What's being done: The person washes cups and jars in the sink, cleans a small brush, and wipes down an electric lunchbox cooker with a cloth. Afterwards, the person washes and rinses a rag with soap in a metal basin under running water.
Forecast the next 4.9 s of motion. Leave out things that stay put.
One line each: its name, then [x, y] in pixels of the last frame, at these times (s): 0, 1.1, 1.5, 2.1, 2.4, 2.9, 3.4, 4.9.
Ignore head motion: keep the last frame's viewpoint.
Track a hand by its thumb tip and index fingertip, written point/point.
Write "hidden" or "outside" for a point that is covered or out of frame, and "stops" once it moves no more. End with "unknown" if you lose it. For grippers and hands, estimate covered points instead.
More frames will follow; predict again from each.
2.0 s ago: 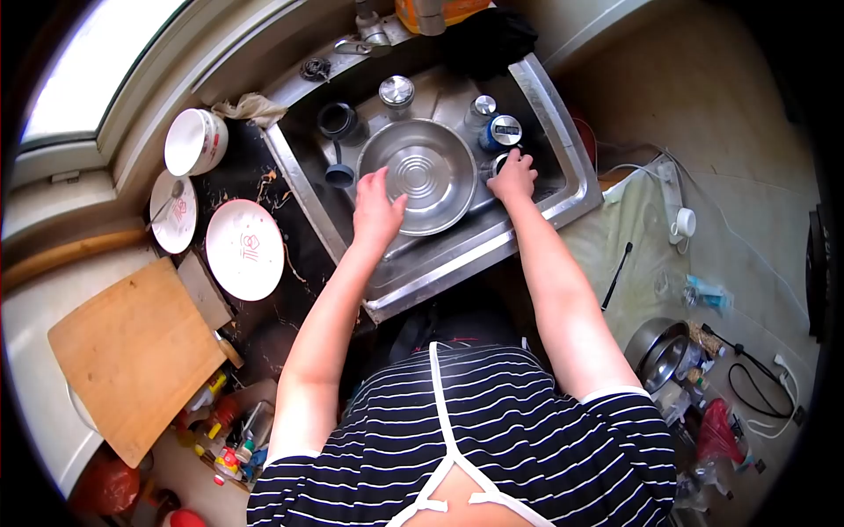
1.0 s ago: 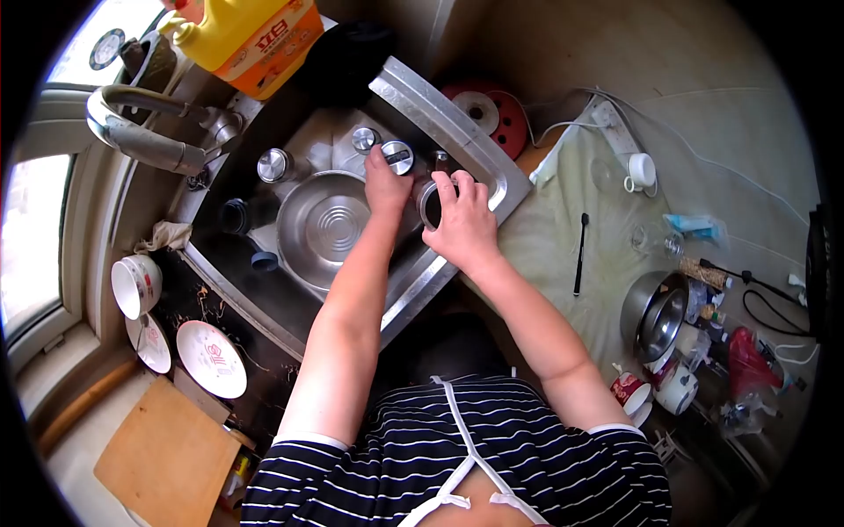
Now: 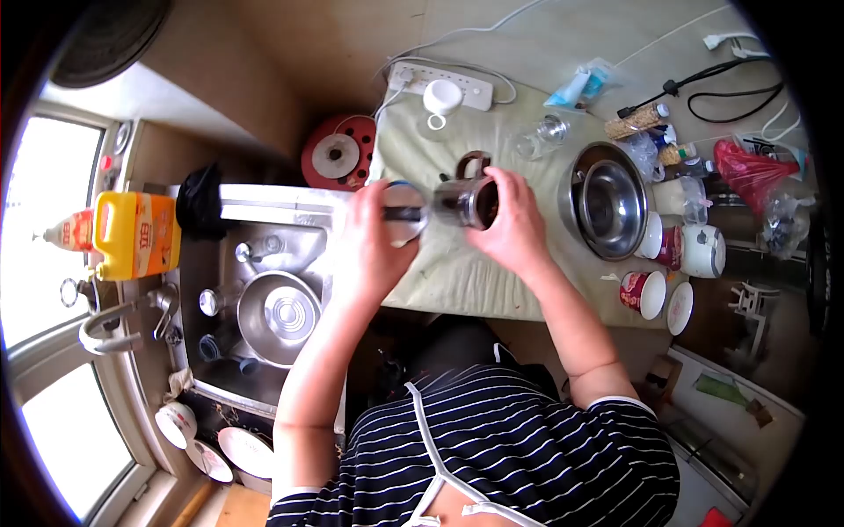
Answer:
blue thermos with steel lid: [400, 212] [490, 138] [479, 139] stops
brown lidded mug with handle: [468, 202] [513, 171] stops
wide glass jar with steel lid: [216, 300] [216, 300] [216, 300] [216, 300] [215, 298] [211, 312] [307, 271] [463, 174]
slim glass bottle with steel cap: [256, 249] [256, 249] [256, 249] [256, 249] [252, 252] [245, 266] [456, 238] [485, 204]
black toothbrush: hidden [471, 219] [451, 273] hidden hidden hidden [443, 272] [443, 272]
left hand: [411, 233]/[384, 180] [493, 159]/[489, 99] [421, 235]/[412, 199] [227, 301]/[191, 318] [227, 293]/[199, 303] [219, 303]/[192, 313] [341, 276]/[288, 242] [449, 208]/[430, 152]
right hand: [475, 223]/[490, 170] [479, 235]/[484, 220] [473, 275]/[468, 267] [257, 287]/[237, 252] [249, 269]/[238, 247] [244, 282]/[234, 256] [445, 253]/[466, 212] [475, 232]/[505, 206]

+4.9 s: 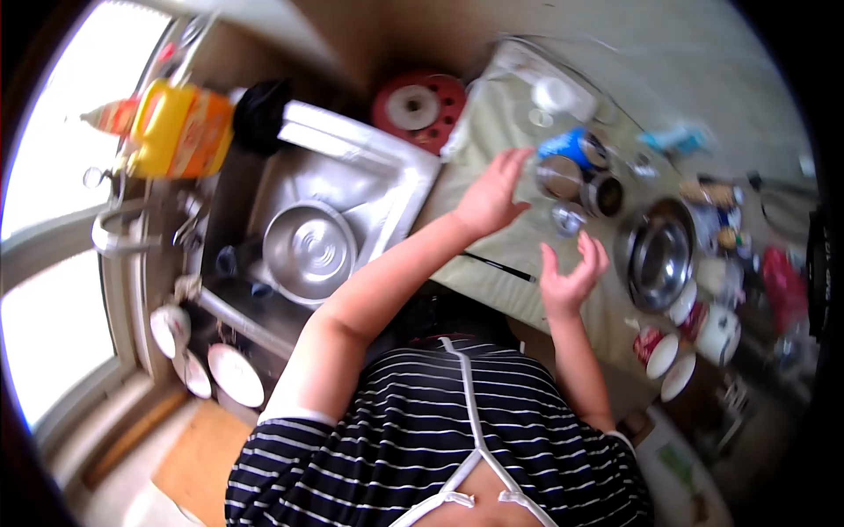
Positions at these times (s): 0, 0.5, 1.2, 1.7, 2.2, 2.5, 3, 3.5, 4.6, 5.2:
gray-blue plastic bottle with tethered cap: [236, 260] [236, 258] [227, 276] [254, 242] [239, 242] [250, 239] [256, 241] [255, 239] [253, 292] [239, 332]
steel basin with ringed bottom: [310, 252] [310, 252] [310, 252] [310, 252] [310, 252] [310, 252] [310, 252] [310, 252] [308, 252] [278, 218]
left hand: [527, 209]/[530, 149] [246, 257]/[215, 278] [231, 279]/[200, 281] [224, 266]/[196, 249] [193, 237]/[190, 226] [194, 241]/[191, 227] [193, 242]/[191, 226] [179, 239]/[177, 225] [260, 299]/[219, 296] [247, 333]/[205, 338]
right hand: [544, 244]/[584, 233] [315, 254]/[307, 238] [286, 287]/[274, 272] [247, 270]/[222, 229] [230, 271]/[210, 224] [239, 263]/[218, 219] [243, 266]/[226, 223] [244, 265]/[223, 221] [327, 231]/[335, 213] [311, 217]/[323, 212]

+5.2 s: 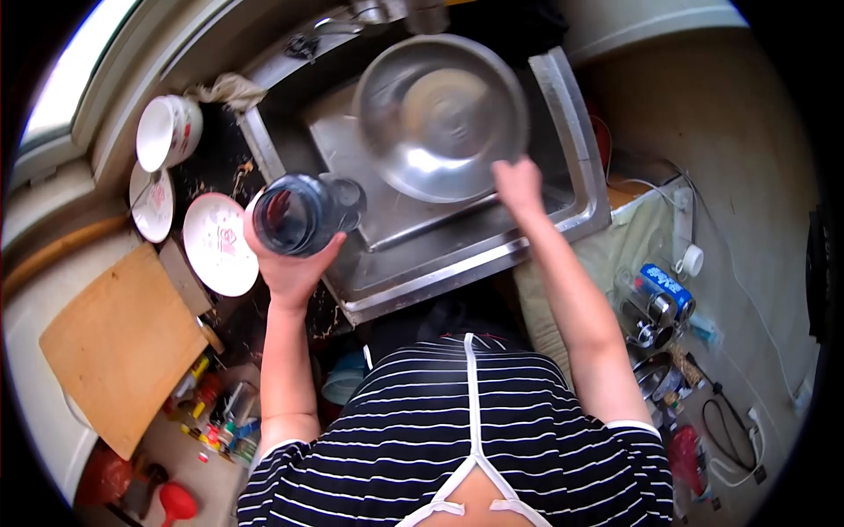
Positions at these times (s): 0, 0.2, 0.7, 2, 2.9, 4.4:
gray-blue plastic bottle with tethered cap: [303, 213] [299, 225] [307, 245] [341, 235] [346, 239] [358, 221]
steel basin with ringed bottom: [442, 119] [522, 84] [453, 123] [367, 129] [386, 142] [386, 142]
small clear plastic strainer insert: hidden hidden hidden hidden [408, 158] [382, 45]
left hand: [339, 235]/[258, 197] [337, 244]/[254, 214] [344, 265]/[264, 231] [370, 265]/[315, 208] [377, 268]/[316, 210] [387, 253]/[324, 189]
right hand: [498, 162]/[501, 165] [581, 150]/[582, 151] [522, 162]/[521, 169] [422, 139]/[427, 142] [395, 151]/[394, 156] [358, 59]/[384, 48]

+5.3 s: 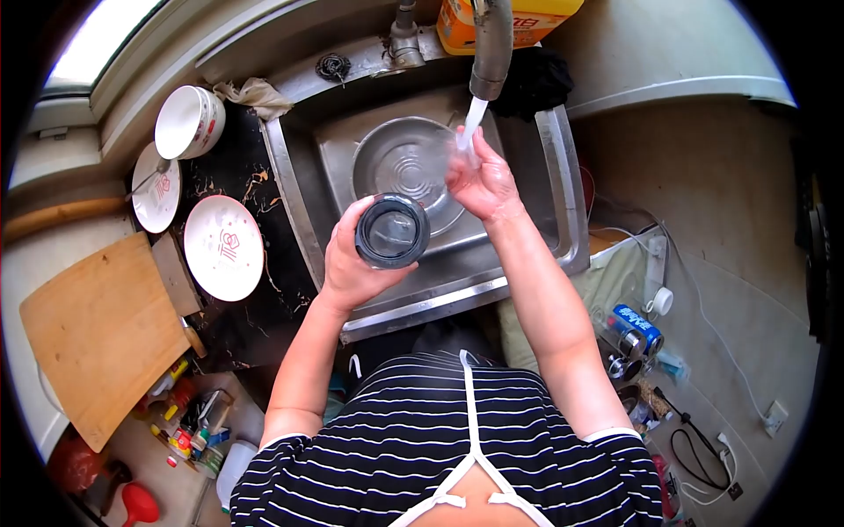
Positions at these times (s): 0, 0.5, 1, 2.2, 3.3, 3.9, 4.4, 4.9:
gray-blue plastic bottle with tethered cap: [392, 231] [394, 232] [386, 235] [440, 160] [477, 208] [467, 210] [454, 195] [444, 209]
small clear plastic strainer insert: [463, 153] [457, 148] [445, 155] [419, 85] [486, 204] hidden hidden hidden
left hand: [406, 260]/[367, 197] [408, 263]/[371, 198] [401, 266]/[362, 201] [453, 192]/[422, 130] [490, 242]/[463, 173] [480, 236]/[465, 185] [470, 211]/[447, 160] [470, 218]/[432, 140]
right hand: [476, 130]/[459, 131] [477, 128]/[451, 126] [462, 134]/[430, 125] [412, 77]/[396, 69] [475, 256]/[488, 201] [459, 210]/[472, 184] [445, 187]/[452, 166] [441, 177]/[438, 147]

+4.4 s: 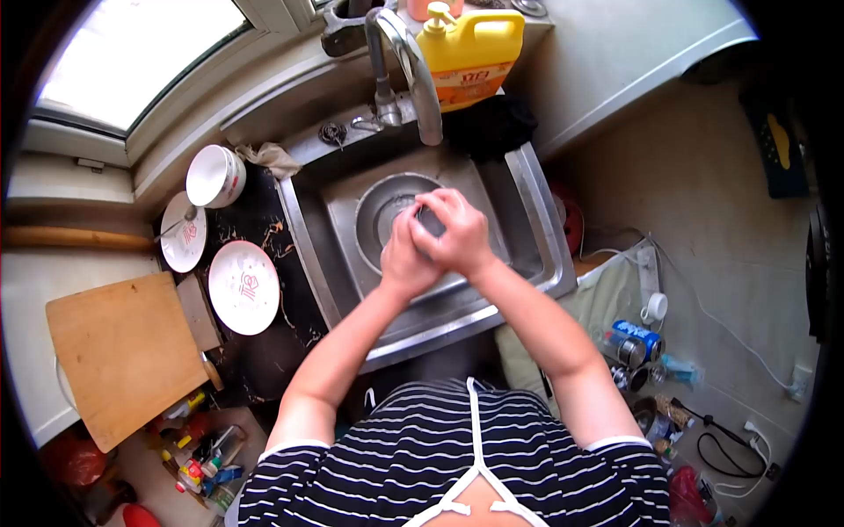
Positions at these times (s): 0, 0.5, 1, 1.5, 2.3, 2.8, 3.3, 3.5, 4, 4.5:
gray-blue plastic bottle with tethered cap: [427, 224] [419, 235] [400, 271] [414, 259] [425, 247] [426, 275] [396, 266] [393, 256] [405, 224] [483, 307]
left hand: [446, 239]/[419, 197] [443, 242]/[404, 182] [398, 209]/[431, 230] [399, 218]/[423, 229] [404, 209]/[435, 220] [408, 210]/[438, 224] [395, 211]/[423, 221] [396, 214]/[420, 229] [394, 204]/[417, 213] [462, 293]/[484, 227]
right hand: [418, 217]/[421, 200] [412, 208]/[411, 188] [429, 206]/[418, 221] [428, 216]/[419, 228] [436, 215]/[418, 224] [442, 203]/[427, 213] [520, 249]/[510, 255] [551, 279]/[540, 283] [565, 342]/[560, 343] [537, 289]/[475, 306]

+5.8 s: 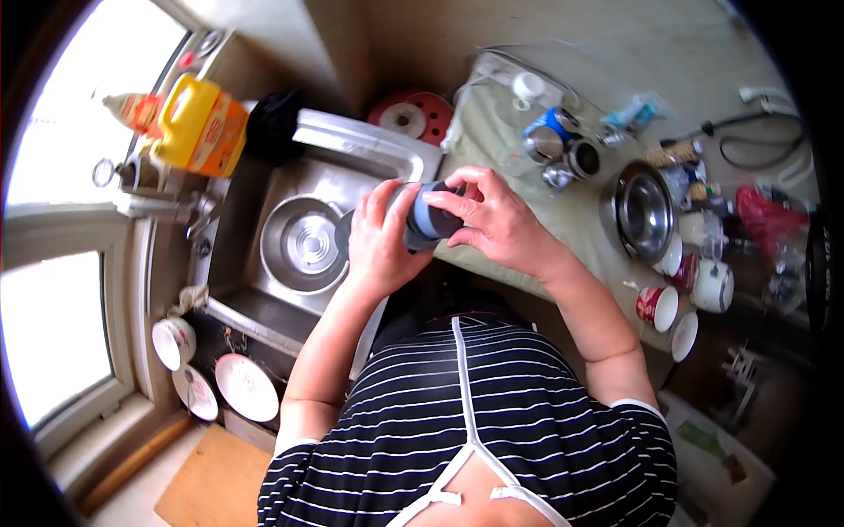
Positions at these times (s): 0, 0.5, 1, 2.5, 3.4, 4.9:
gray-blue plastic bottle with tethered cap: [400, 221] [574, 241] [605, 246] [613, 199] [593, 193] [575, 199]
black toothbrush: [487, 235] [487, 235] [487, 235] [510, 243] [492, 243] [366, 231]
left hand: [423, 242]/[418, 185] [555, 268]/[585, 216] [590, 271]/[615, 225] [519, 242]/[530, 228] [504, 243]/[503, 239] [329, 220]/[330, 212]
right hand: [455, 248]/[432, 201] [597, 262]/[595, 238] [606, 271]/[616, 228] [604, 212]/[621, 190] [586, 214]/[606, 181] [401, 239]/[398, 239]

